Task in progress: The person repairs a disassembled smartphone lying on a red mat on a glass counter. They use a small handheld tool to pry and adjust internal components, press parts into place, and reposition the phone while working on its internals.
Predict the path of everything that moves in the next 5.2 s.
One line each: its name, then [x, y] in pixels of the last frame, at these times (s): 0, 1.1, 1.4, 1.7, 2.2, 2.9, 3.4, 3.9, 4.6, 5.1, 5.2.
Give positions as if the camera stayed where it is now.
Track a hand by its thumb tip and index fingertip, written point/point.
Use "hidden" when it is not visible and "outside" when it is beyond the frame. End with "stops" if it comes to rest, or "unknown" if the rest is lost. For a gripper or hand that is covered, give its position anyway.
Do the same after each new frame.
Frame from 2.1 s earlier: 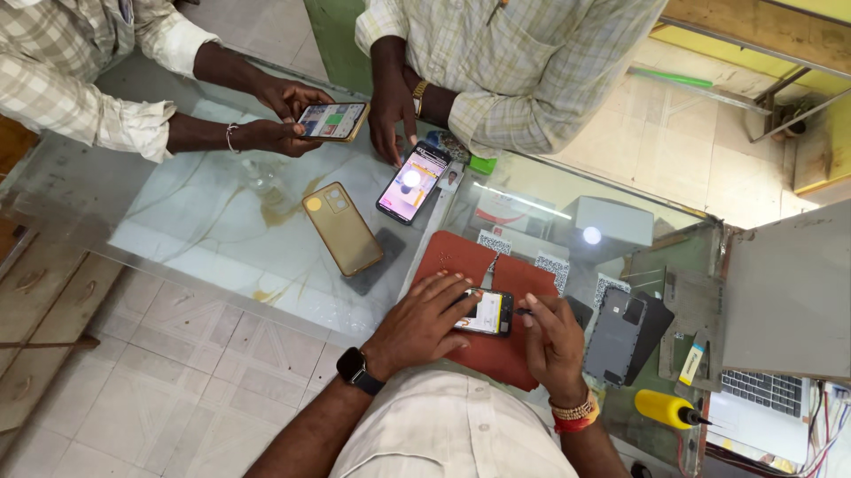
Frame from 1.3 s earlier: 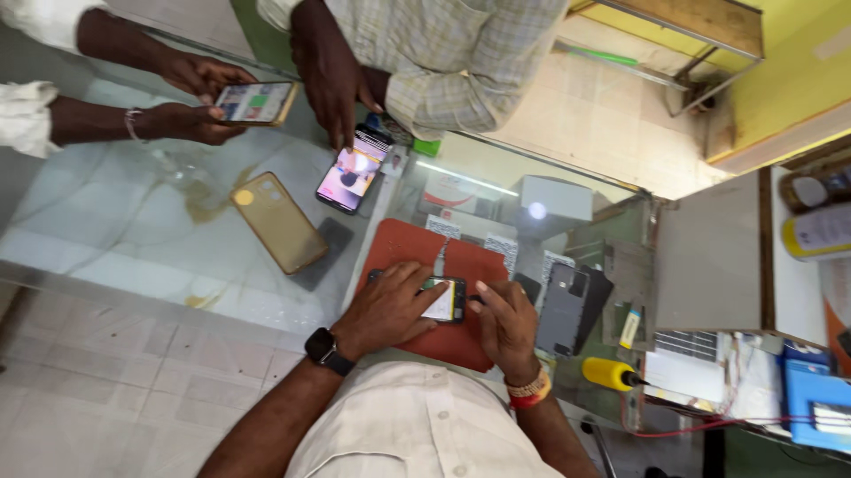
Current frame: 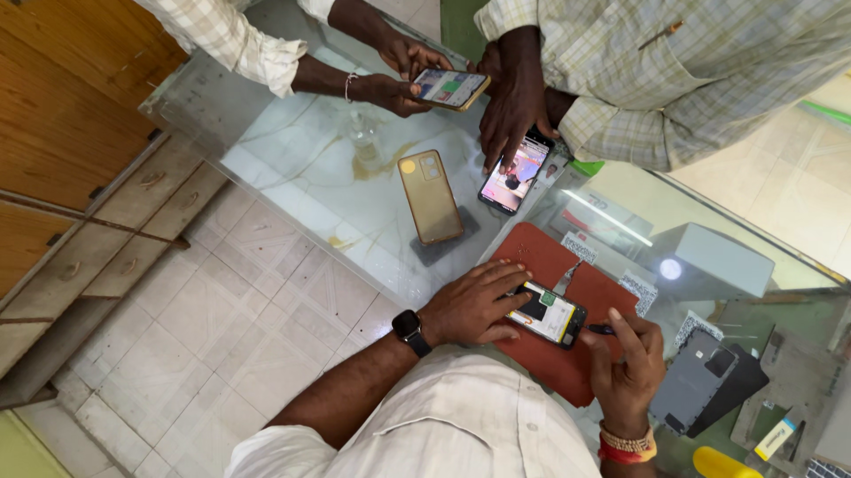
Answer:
left hand: [512, 339]/[526, 296] [513, 338]/[523, 296] [514, 336]/[524, 293] [517, 335]/[527, 294] [518, 331]/[530, 285] [342, 231]/[412, 189] [510, 357]/[530, 354] [458, 333]/[500, 239] [549, 389]/[553, 348] [551, 375]/[554, 344] [552, 374]/[557, 343]

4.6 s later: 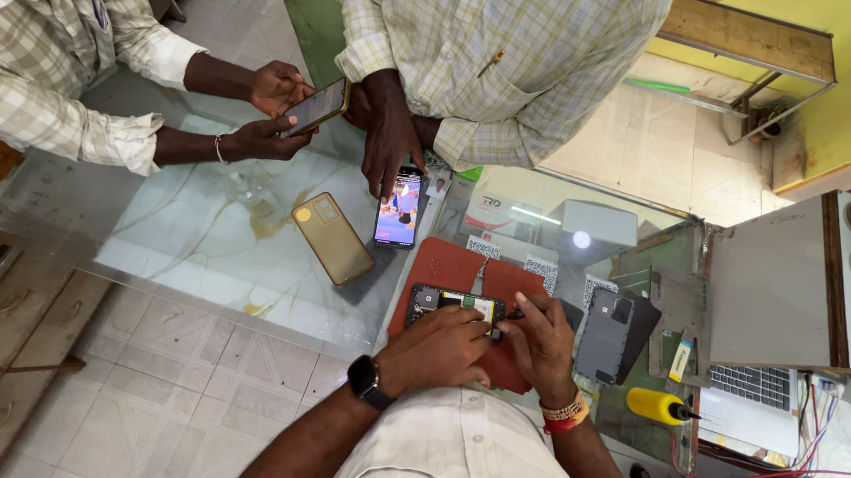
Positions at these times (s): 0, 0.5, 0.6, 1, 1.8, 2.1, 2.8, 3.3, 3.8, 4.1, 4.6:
small dark screwdriver: [515, 316] [520, 313] [516, 314] [527, 309] [543, 300] [530, 299] [509, 295] [514, 292] [516, 295] stops
left hand: [486, 387]/[480, 348] [486, 373]/[482, 343] [487, 372]/[483, 341] [485, 356]/[481, 336] [480, 288]/[480, 289] [460, 270]/[458, 272] [449, 314]/[452, 301] [426, 331]/[421, 300] [423, 327]/[420, 300] [414, 328]/[412, 300] [427, 331]/[418, 302]
right hand: [509, 321]/[521, 294] [518, 320]/[530, 292] [512, 319]/[525, 294] [519, 313]/[540, 288] [537, 307]/[569, 283] [525, 302]/[548, 279] [510, 303]/[512, 284] [513, 294]/[518, 271] [508, 308]/[519, 281] stops

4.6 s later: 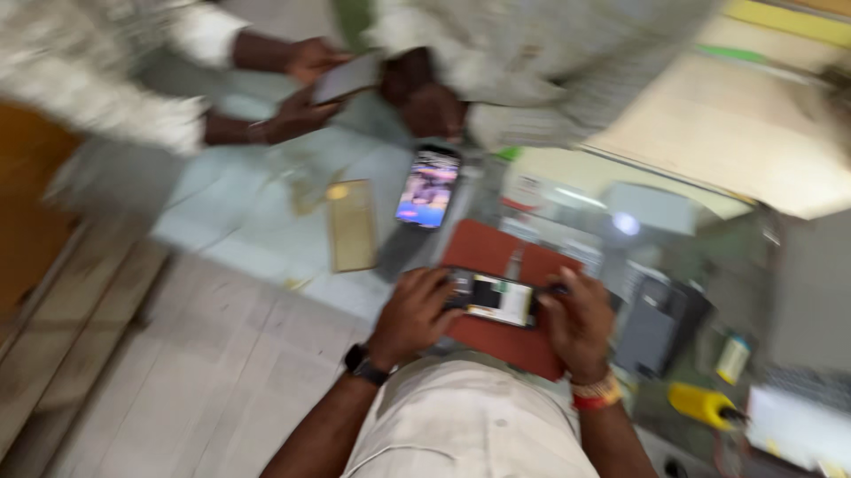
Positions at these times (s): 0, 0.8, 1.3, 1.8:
left hand: [459, 314]/[451, 285] [456, 315]/[450, 285] [455, 315]/[448, 286] [423, 429]/[514, 411]

